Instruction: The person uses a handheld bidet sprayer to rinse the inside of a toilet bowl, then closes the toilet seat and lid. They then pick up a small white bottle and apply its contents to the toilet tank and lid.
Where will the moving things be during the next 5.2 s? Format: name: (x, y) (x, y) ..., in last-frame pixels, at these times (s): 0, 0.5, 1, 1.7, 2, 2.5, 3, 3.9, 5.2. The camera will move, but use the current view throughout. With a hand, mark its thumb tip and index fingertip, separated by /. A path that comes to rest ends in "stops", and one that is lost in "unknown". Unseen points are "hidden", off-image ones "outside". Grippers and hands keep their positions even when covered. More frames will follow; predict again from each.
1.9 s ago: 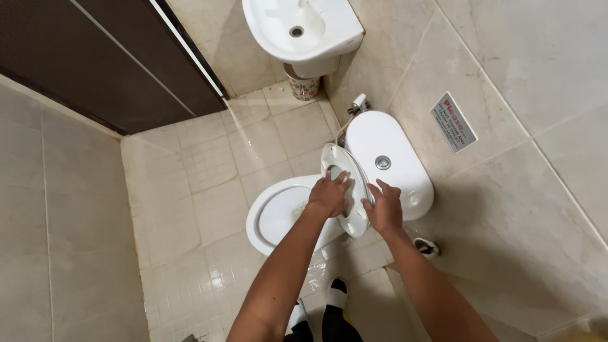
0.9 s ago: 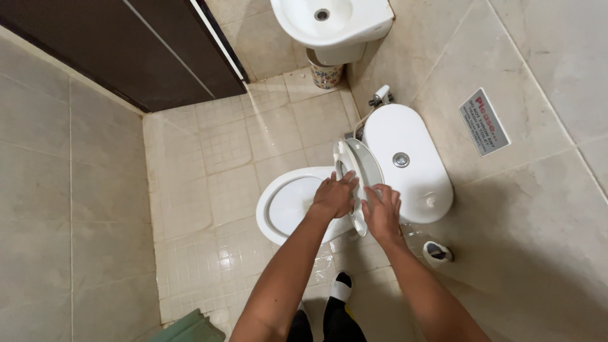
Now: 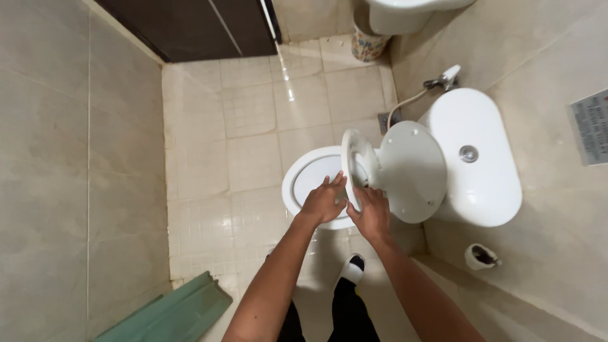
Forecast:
white toilet seat ring: (359, 171) (336, 176) (325, 182) stops
white oval toilet lid: (412, 172) (412, 172) (412, 172) (412, 172) (412, 172) (412, 172) (412, 172) (393, 161) (324, 189)
left hand: (343, 203)/(344, 178) (312, 210)/(313, 187) (299, 220)/(296, 197) (295, 212)/(291, 198) (294, 213)/(288, 198) (299, 207)/(297, 186) (357, 186)/(364, 161) (398, 189)/(418, 163) (278, 227)/(278, 202)
right hand: (349, 204)/(355, 188) (317, 210)/(320, 196) (302, 221)/(302, 203) (297, 220)/(296, 204) (296, 217)/(297, 203) (318, 210)/(320, 193) (388, 189)/(396, 171) (412, 183)/(420, 173) (286, 215)/(284, 201)

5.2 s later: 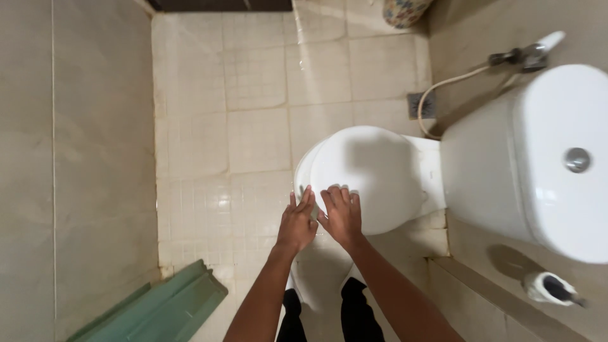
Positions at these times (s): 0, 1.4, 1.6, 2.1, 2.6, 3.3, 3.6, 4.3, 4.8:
white oval toilet lid: (367, 180) (376, 164) stops
left hand: (310, 223)/(311, 192) (312, 222)/(309, 192) (324, 221)/(323, 189) (373, 212)/(382, 173) (476, 260)/(511, 217) outside outside outside outside
right hand: (323, 211)/(323, 193) (333, 212)/(335, 185) (351, 217)/(356, 187) (419, 231)/(441, 198) (545, 305)/outside outside outside outside outside

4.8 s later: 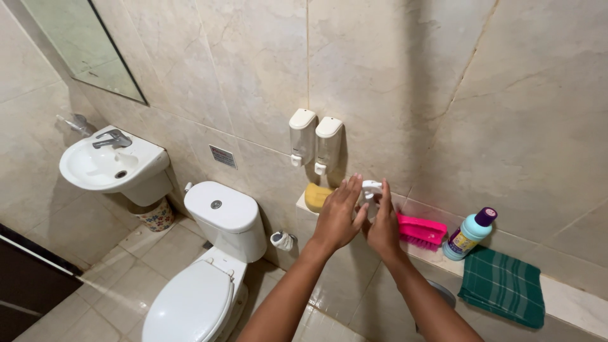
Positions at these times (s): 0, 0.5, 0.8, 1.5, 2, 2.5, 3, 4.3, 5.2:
small clear spray bottle with white trigger: (371, 203) (330, 243) (299, 263) (248, 279) (238, 256) (236, 250) (224, 249) (200, 232) (184, 228)
left hand: (365, 206)/(359, 175) (327, 232)/(325, 223) (294, 251)/(291, 244) (238, 269)/(227, 257) (230, 244)/(222, 235) (227, 238)/(221, 231) (214, 238)/(208, 230) (188, 221)/(182, 219) (170, 218)/(163, 217)
right hand: (362, 212)/(388, 182) (331, 261)/(336, 213) (294, 280)/(304, 230) (244, 284)/(245, 254) (231, 261)/(234, 236) (229, 250)/(236, 241) (221, 255)/(220, 234) (195, 236)/(195, 220) (180, 231)/(180, 217)

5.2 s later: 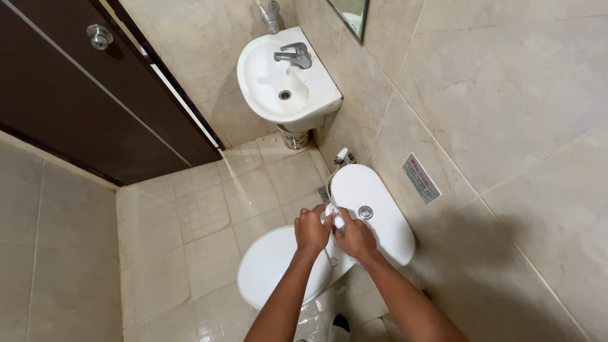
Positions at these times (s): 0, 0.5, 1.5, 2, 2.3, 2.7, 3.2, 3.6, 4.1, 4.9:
small clear spray bottle with white trigger: (340, 228) (348, 219) (345, 224) (345, 232) (350, 234) (360, 239) (360, 243) (359, 247) (360, 246) (366, 244)
left hand: (333, 215)/(325, 205) (342, 218)/(335, 200) (343, 233)/(329, 207) (342, 244)/(329, 215) (347, 245)/(335, 216) (357, 248)/(348, 218) (358, 232)/(348, 226) (354, 227)/(350, 221) (355, 227)/(351, 221) (362, 230)/(355, 216)
right hand: (335, 229)/(340, 209) (344, 221)/(349, 200) (342, 228)/(347, 208) (342, 237)/(348, 223) (347, 239)/(353, 216) (358, 245)/(362, 229) (356, 247)/(362, 222) (348, 254)/(358, 219) (351, 259)/(361, 222) (357, 250)/(368, 220)

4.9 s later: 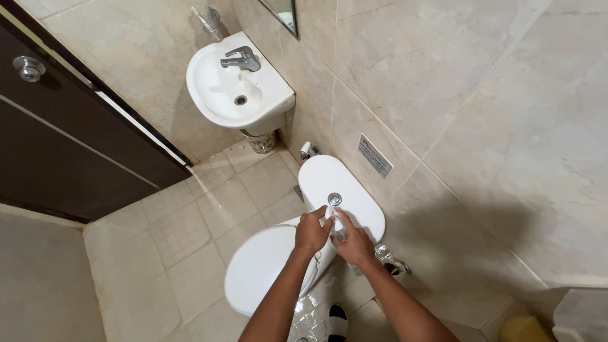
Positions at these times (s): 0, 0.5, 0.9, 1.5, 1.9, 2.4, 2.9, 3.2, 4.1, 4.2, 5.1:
small clear spray bottle with white trigger: (340, 232) (344, 231) (335, 248) (346, 272) (361, 284) (363, 274) (350, 253) (338, 245) (312, 221) (311, 220) (332, 208)
left hand: (333, 219)/(325, 207) (336, 223)/(329, 205) (327, 247)/(314, 224) (339, 278)/(327, 246) (354, 297)/(343, 259) (357, 285)/(346, 247) (342, 262)/(331, 229) (330, 252)/(317, 223) (307, 227)/(292, 206) (306, 225)/(291, 204) (329, 215)/(314, 189)
right hand: (332, 239)/(339, 208) (338, 238)/(343, 211) (330, 255)/(331, 232) (340, 279)/(345, 248) (357, 292)/(359, 268) (356, 279)/(364, 255) (345, 261)/(349, 231) (333, 252)/(335, 227) (311, 229)/(310, 210) (310, 228)/(310, 213) (332, 217)/(332, 194)

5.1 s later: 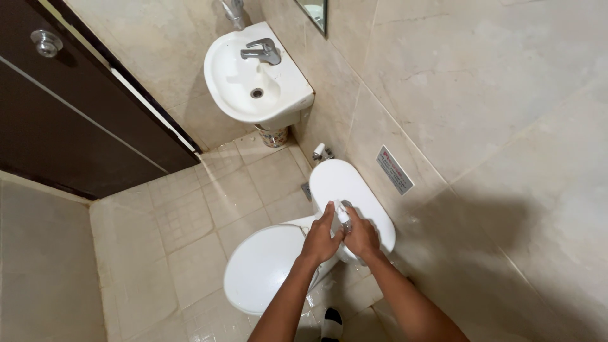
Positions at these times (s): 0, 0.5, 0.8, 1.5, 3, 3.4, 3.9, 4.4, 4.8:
small clear spray bottle with white trigger: (346, 222) (357, 232) (350, 240) (324, 259) (310, 242) (307, 246) (304, 259) (306, 267) (315, 270)
left hand: (343, 231)/(329, 201) (351, 240)/(342, 209) (342, 249)/(339, 216) (314, 265)/(319, 235) (302, 247)/(297, 222) (297, 251)/(296, 225) (292, 263)/(296, 236) (295, 273)/(303, 245) (300, 277)/(307, 247)
right hand: (345, 231)/(346, 206) (352, 239)/(358, 219) (345, 246)/(354, 227) (318, 263)/(337, 240) (305, 248)/(311, 232) (299, 253)/(311, 228) (298, 263)/(313, 241) (293, 266)/(319, 247) (310, 271)/(320, 258)

